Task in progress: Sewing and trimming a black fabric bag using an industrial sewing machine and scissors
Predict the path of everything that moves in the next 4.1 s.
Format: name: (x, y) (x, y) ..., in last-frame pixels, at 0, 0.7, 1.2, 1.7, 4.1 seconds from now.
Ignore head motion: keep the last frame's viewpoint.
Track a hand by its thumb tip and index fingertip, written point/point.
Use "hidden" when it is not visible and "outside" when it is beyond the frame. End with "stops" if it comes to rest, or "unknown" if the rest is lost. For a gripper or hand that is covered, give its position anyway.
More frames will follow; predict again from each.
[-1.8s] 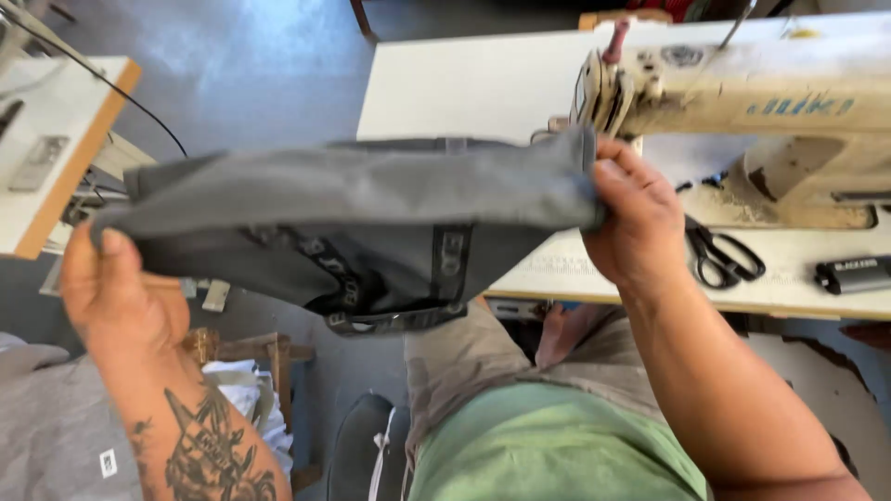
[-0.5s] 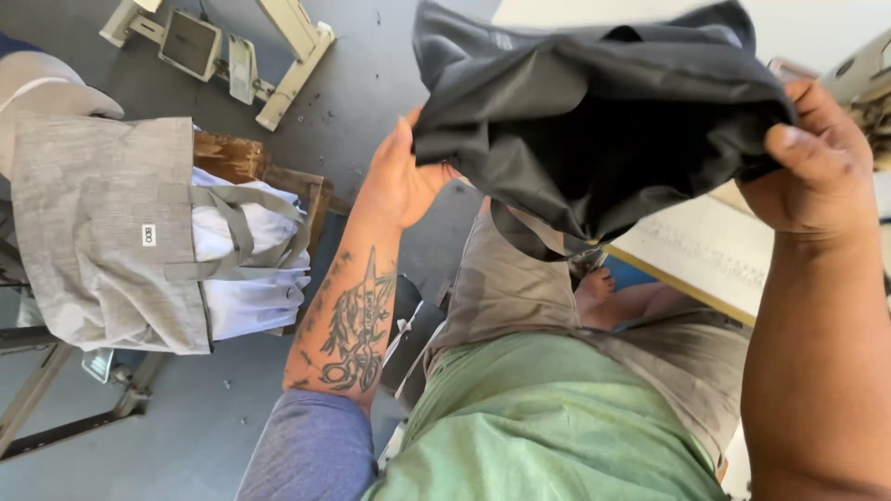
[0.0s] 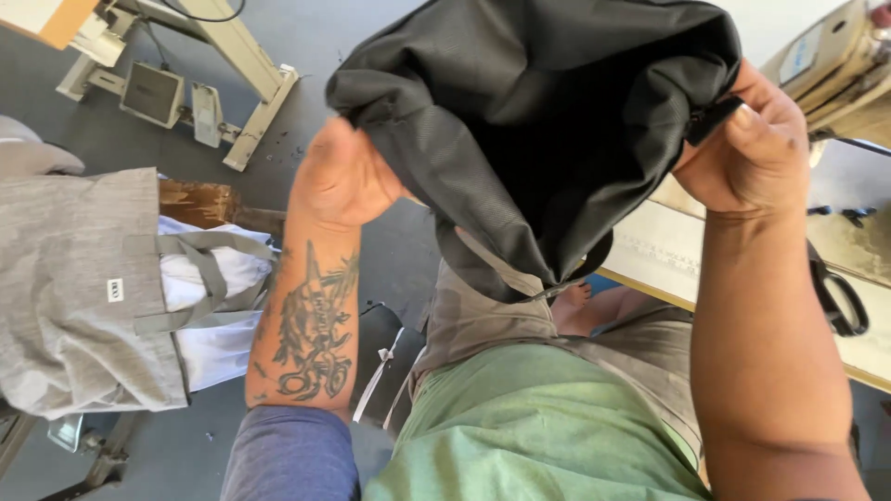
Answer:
black fabric tote bag: (536, 132) (483, 87) (527, 103) (540, 133) (490, 93)
left hand: (337, 117)/(406, 104) (300, 94)/(283, 116) (373, 127)/(357, 119) (402, 200)/(398, 164) (267, 96)/(236, 129)
right hand: (727, 118)/(697, 65) (657, 61)/(712, 63) (726, 25)/(735, 39) (672, 80)/(673, 33) unknown

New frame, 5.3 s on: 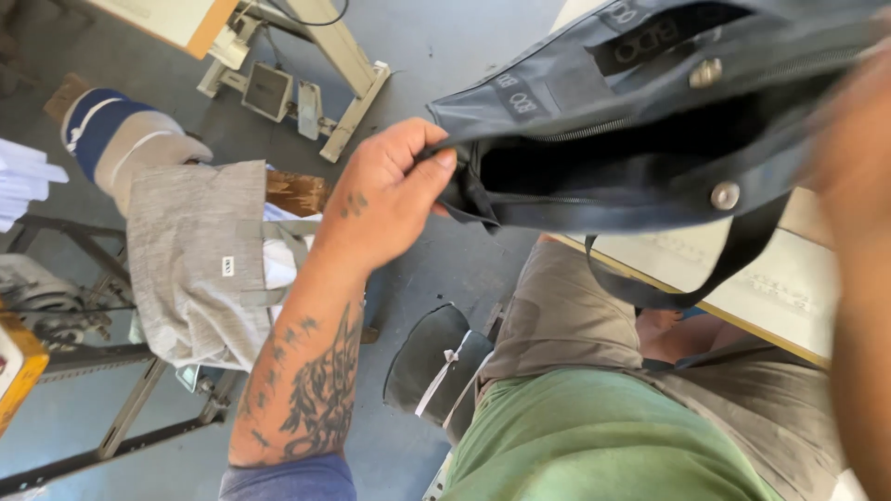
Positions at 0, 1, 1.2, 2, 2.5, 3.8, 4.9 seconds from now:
black fabric tote bag: (640, 125) (669, 177) (648, 170) (606, 205) (627, 199) (653, 194) (624, 215)
left hand: (449, 156)/(460, 165) (481, 219)/(476, 225) (461, 209)/(458, 218) (400, 263)/(397, 232) (753, 90)/(697, 93) (717, 26)/outside (727, 26)/(706, 41)
right hand: (706, 146)/(722, 146) (870, 187)/(880, 214) (833, 143)/(837, 115) (821, 209)/(799, 192) (807, 98)/(888, 23) (793, 92)/(769, 74) (766, 91)/(764, 101)

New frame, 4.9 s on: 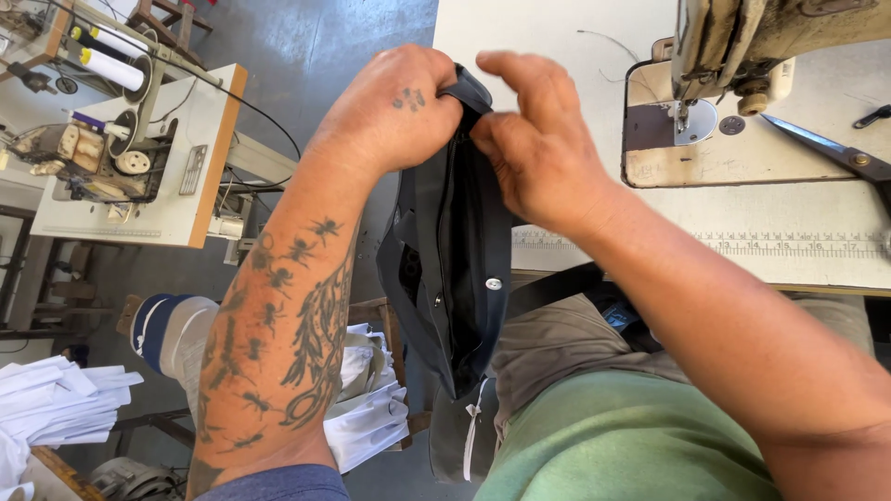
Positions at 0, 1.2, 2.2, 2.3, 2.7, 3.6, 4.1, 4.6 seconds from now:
black fabric tote bag: (448, 244) (437, 213) (432, 203) (434, 209) (442, 228) (464, 222) stops
left hand: (440, 104)/(434, 116) (411, 114)/(423, 89) (424, 113)/(399, 105) (434, 128)/(409, 122) (460, 193)/(433, 196) (459, 231)/(432, 245) (469, 234)/(459, 254) (474, 241)/(455, 257)
right hand: (479, 130)/(486, 134) (448, 97)/(437, 60) (458, 124)/(440, 117) (466, 140)/(452, 128) (482, 262)/(478, 255) (476, 268)/(478, 273) (489, 291)/(496, 298) (537, 234)/(526, 222)

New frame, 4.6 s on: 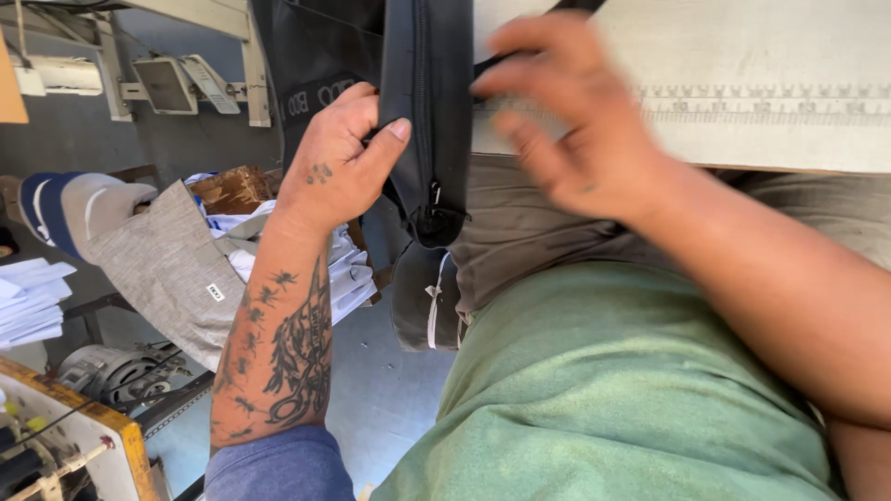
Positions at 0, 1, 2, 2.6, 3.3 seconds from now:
black fabric tote bag: (390, 84) (367, 5) (352, 89) (327, 103) (284, 213)
left hand: (402, 123)/(375, 152) (367, 140)/(316, 158) (333, 83)/(347, 92) (184, 184)/(212, 180) (167, 244)/(185, 210)
right hand: (505, 122)/(485, 95) (593, 45)/(626, 54) outside outside outside

